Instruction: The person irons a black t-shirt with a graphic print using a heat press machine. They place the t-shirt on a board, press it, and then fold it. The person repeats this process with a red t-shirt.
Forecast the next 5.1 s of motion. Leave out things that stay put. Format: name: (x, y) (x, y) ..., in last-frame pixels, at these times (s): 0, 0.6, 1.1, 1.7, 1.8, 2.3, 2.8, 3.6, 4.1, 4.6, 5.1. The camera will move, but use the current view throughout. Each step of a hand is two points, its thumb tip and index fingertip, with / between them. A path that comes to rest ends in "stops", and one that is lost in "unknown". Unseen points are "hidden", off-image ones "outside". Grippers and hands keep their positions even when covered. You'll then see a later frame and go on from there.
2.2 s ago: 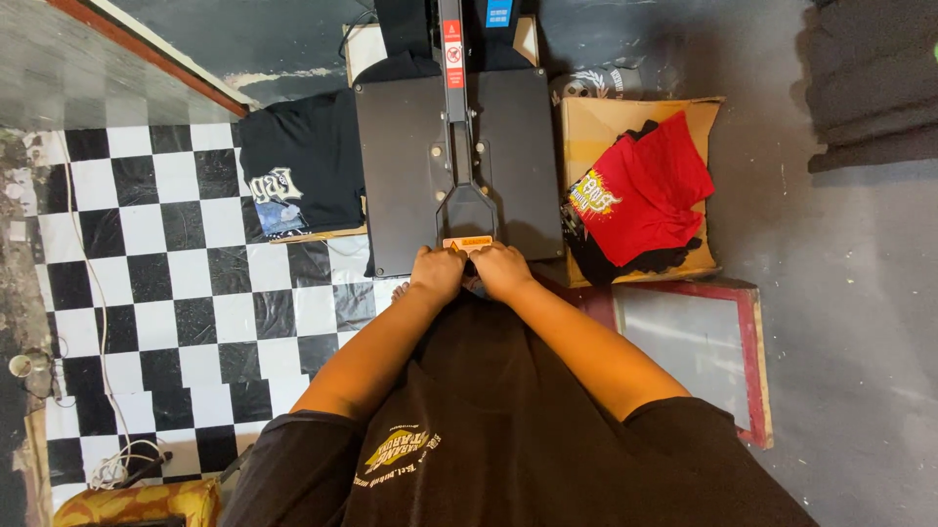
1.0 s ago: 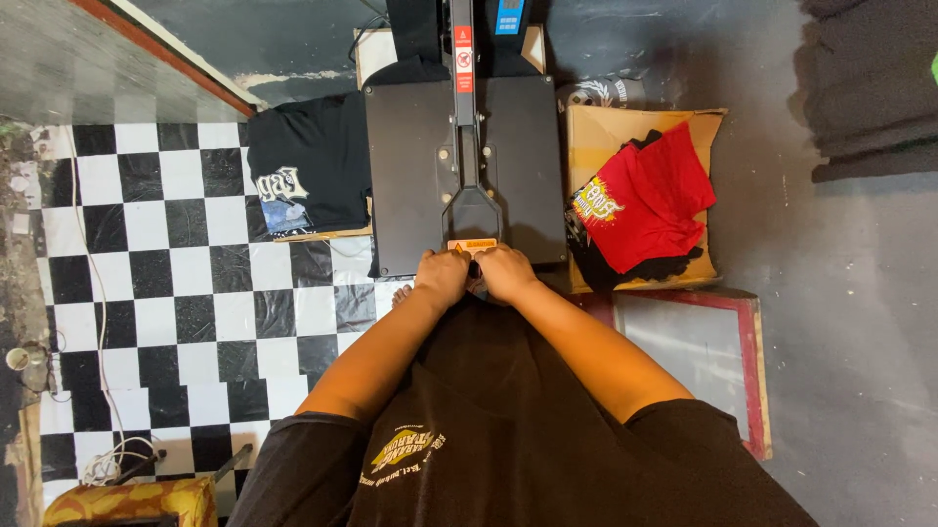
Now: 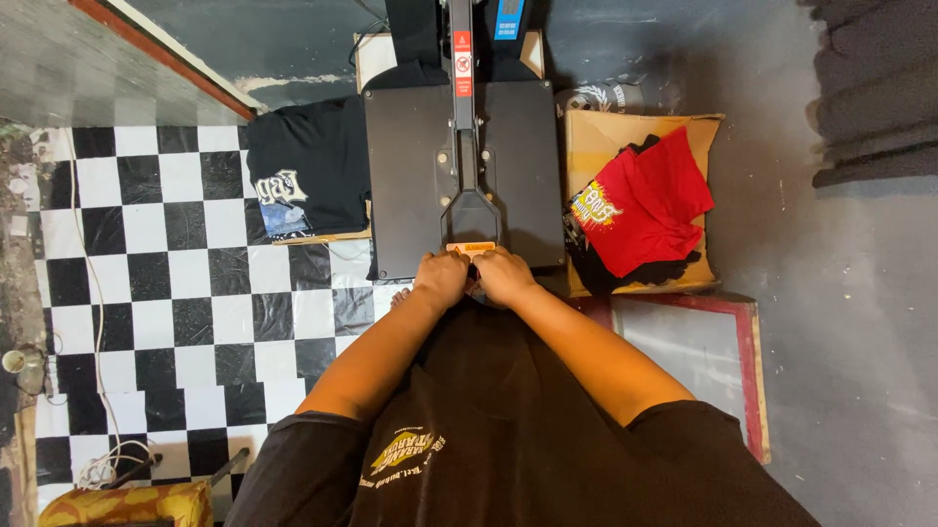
black heat press lid with lever handle: (465, 180) (467, 187) (462, 194) (461, 222) (461, 225) (458, 267) (456, 264) (455, 219) (455, 219) (455, 219) hidden
black t-shirt with white portrait print: hidden hidden hidden hidden hidden (456, 394) (456, 394) (456, 394) (456, 394) (456, 394) (486, 247)
left hand: (455, 267)/(461, 266) (461, 278)/(463, 267) (465, 306)/(461, 280) (464, 334)/(456, 313) (465, 335)/(458, 312) (464, 176)/(426, 117) (445, 67)/(405, 37) (422, 249)/(384, 210) (431, 289)/(423, 276) (415, 262)/(405, 243) (389, 271)/(370, 253)
right hand: (483, 278)/(478, 265) (482, 286)/(479, 266) (484, 302)/(480, 280) (489, 334)/(490, 312) (492, 335)/(493, 312) (497, 162)/(490, 126) (484, 54)/(503, 16) (497, 247)/(528, 197) (506, 277)/(522, 251) (509, 263)/(518, 235) (571, 264)/(580, 249)

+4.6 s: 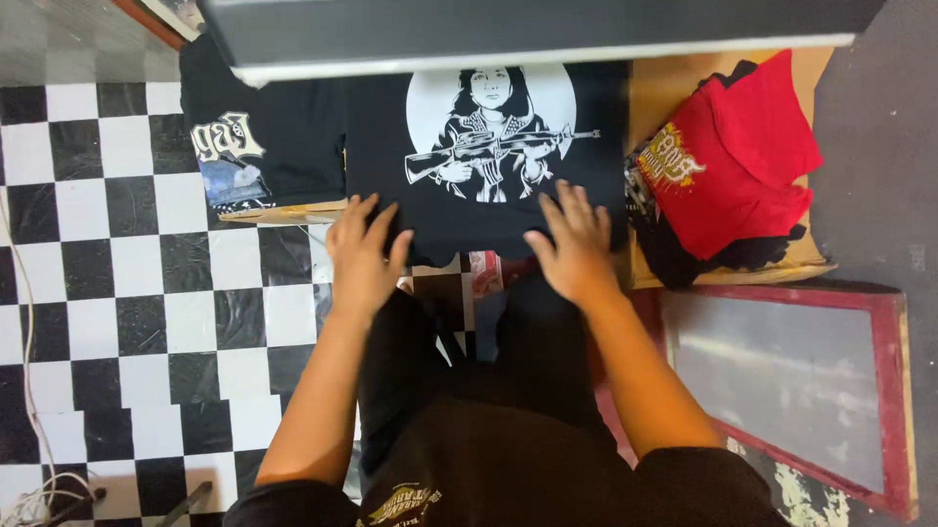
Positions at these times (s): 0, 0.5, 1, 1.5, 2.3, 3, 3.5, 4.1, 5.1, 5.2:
black t-shirt with white portrait print: (488, 129) (488, 136) (489, 147) (488, 150) (493, 205) (492, 219) (497, 210) stops
left hand: (408, 232)/(395, 208) (378, 250)/(354, 227) (370, 243)/(363, 245) (373, 240)/(365, 243) (374, 315)/(365, 316) (487, 270)/(471, 226) (481, 271)/(463, 227) (485, 274)/(484, 236) (372, 269)/(360, 253) (352, 263)/(337, 251)
right hand: (531, 234)/(542, 197) (608, 239)/(620, 218) (609, 233)/(617, 227) (603, 234)/(615, 230) (611, 306)/(622, 298) (512, 270)/(527, 231) (500, 285)/(505, 244) (492, 269)/(501, 229) (585, 250)/(585, 239) (618, 247)/(638, 230)

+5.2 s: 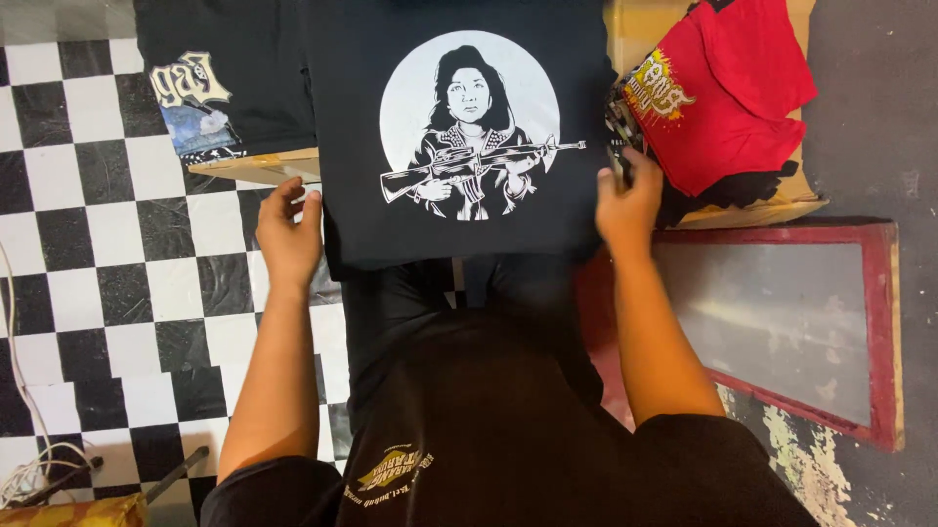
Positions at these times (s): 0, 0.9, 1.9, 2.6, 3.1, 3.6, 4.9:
black t-shirt with white portrait print: (467, 130) (472, 140) (481, 196) (466, 180) (463, 228) (471, 126) (459, 114)
left hand: (316, 193)/(299, 181) (314, 189)/(314, 193) (299, 218)/(280, 225) (253, 170)/(182, 144) (233, 202)/(220, 193) (161, 36)/(125, 28) (308, 177)/(299, 163)
right hand: (602, 172)/(623, 152) (647, 162)/(644, 158) (653, 199)/(676, 189) (660, 147)/(711, 110) (675, 200)/(675, 185) (753, 44)/(767, 23) (598, 162)/(598, 152)

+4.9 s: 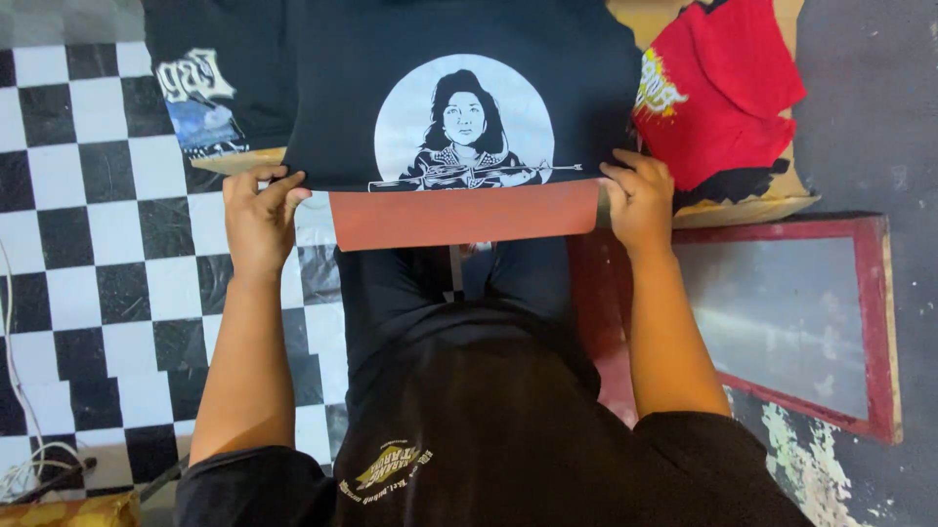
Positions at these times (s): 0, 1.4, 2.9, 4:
left hand: (313, 190)/(304, 175) (462, 198)/(447, 144) (460, 195)/(453, 147) (459, 197)/(451, 152)
right hand: (600, 177)/(600, 167) (486, 197)/(483, 139) (487, 195)/(480, 145) (485, 197)/(479, 150)

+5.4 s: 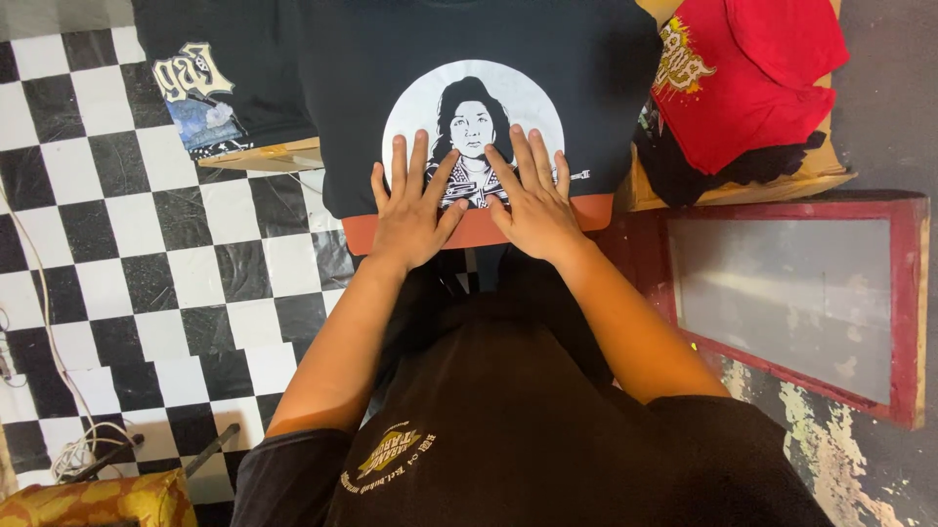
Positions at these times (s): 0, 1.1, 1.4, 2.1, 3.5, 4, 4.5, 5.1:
left hand: (465, 201)/(454, 153) (468, 203)/(454, 151) (466, 203)/(452, 154) (474, 197)/(442, 128) (468, 211)/(435, 134) (467, 213)/(433, 135) (453, 216)/(454, 112) (466, 219)/(434, 138)
right hand: (493, 199)/(489, 147) (473, 198)/(464, 159) (493, 202)/(500, 147) (492, 200)/(497, 151) (477, 167)/(470, 123) (476, 173)/(480, 112) (475, 179)/(482, 122) (473, 181)/(477, 136)

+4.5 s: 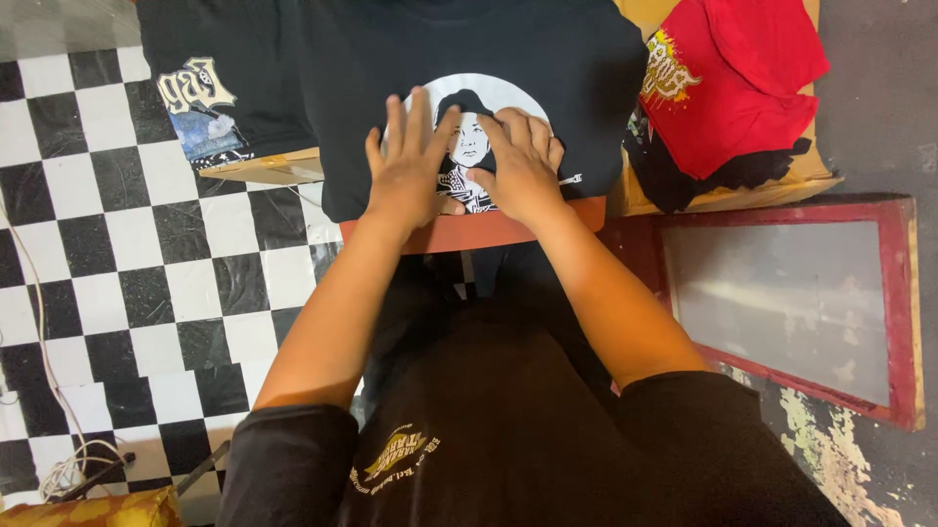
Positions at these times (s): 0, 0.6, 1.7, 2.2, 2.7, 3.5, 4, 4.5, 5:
left hand: (451, 212)/(453, 109) (466, 214)/(433, 134) (375, 212)/(373, 211) (373, 224)/(363, 223) (474, 198)/(463, 150) (475, 210)/(455, 145) (475, 205)/(451, 139) (478, 210)/(446, 136) (476, 207)/(436, 137)
right hand: (473, 175)/(480, 118) (472, 177)/(475, 132) (573, 201)/(568, 196) (584, 203)/(576, 200) (474, 184)/(478, 144) (480, 196)/(474, 150) (479, 192)/(482, 170) (496, 212)/(474, 182) (485, 215)/(468, 181)

